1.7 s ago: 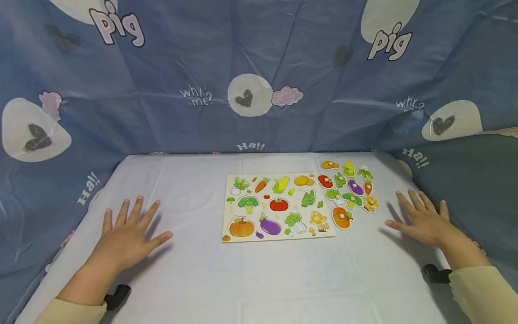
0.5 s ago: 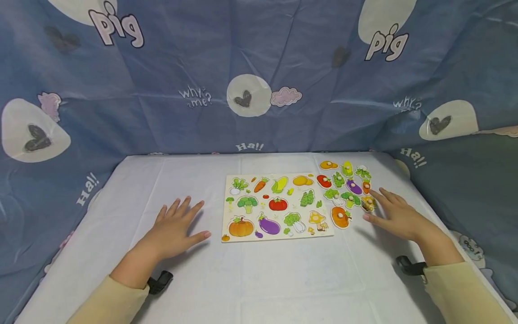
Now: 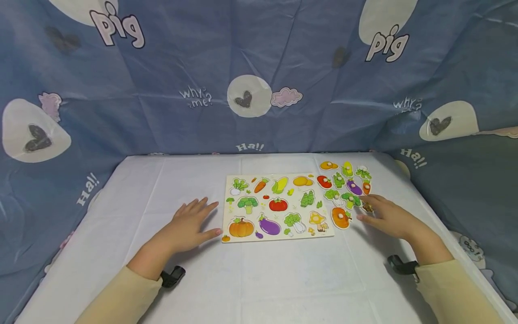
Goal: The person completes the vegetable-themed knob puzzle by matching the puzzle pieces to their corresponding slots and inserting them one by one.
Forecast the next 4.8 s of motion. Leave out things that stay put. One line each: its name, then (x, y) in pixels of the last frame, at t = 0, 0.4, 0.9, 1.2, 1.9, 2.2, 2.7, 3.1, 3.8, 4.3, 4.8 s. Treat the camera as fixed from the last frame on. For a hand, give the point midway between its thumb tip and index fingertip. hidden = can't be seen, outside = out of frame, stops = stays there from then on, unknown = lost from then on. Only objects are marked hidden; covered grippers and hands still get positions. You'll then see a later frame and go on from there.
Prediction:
orange pumpkin puzzle piece: (341, 217) (341, 217) (341, 217) (341, 217) (341, 217) (340, 217) (340, 217) (341, 214) (324, 213) (301, 214) (276, 218)
right hand: (352, 208) (345, 210) (336, 212) (334, 213) (332, 216) (332, 217) (333, 217) (334, 214) (318, 213) (295, 214) (270, 219)

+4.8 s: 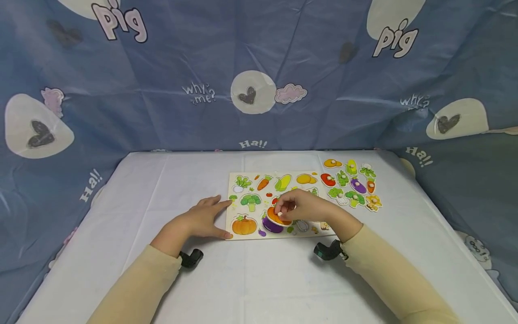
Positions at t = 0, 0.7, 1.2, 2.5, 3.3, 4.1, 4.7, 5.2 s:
orange pumpkin puzzle piece: (279, 217) (256, 222) (248, 224) (243, 226) stops
right hand: (273, 217) (250, 222) (242, 224) (237, 227) (245, 221) (286, 205) (319, 200) (332, 197)

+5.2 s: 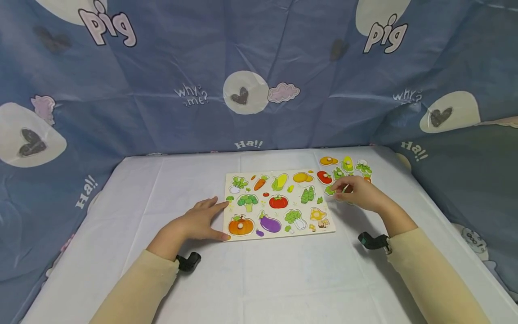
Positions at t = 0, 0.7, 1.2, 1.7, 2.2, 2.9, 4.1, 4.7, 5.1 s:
green and white cabbage puzzle piece: (332, 192) (332, 192) (332, 192) (334, 192) (335, 194) (321, 203) (298, 218) stops
right hand: (328, 194) (331, 194) (329, 194) (330, 195) (330, 195) (317, 206) (294, 219) (290, 220) (290, 221)

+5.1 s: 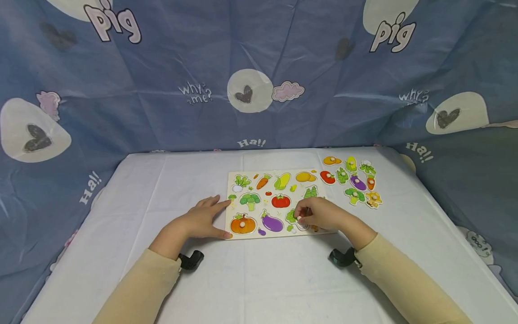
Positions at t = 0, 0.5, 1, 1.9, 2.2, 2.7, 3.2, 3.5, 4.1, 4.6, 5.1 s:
right hand: (292, 221) (292, 221) (292, 221) (312, 211) (327, 207) (353, 202) (366, 200) stops

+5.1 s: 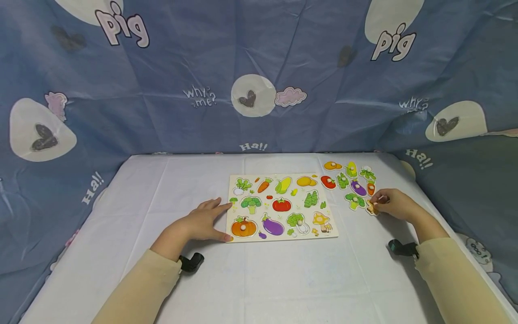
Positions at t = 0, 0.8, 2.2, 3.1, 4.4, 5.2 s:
yellow mushroom puzzle piece: (373, 206) (366, 210) (329, 220) (323, 221) stops
right hand: (367, 206) (359, 209) (324, 219) (316, 222) (313, 223) (323, 215)

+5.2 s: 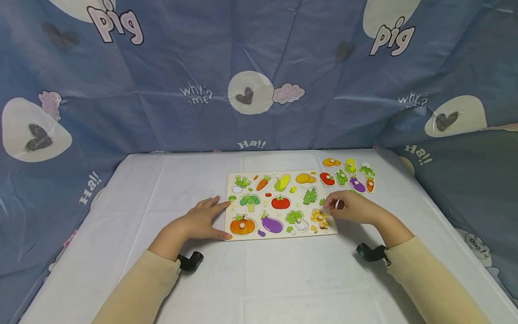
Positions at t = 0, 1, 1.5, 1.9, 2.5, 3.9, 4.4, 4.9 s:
right hand: (322, 213) (346, 200) (349, 197) (347, 197) (346, 198) (346, 199) (346, 198) (341, 199)

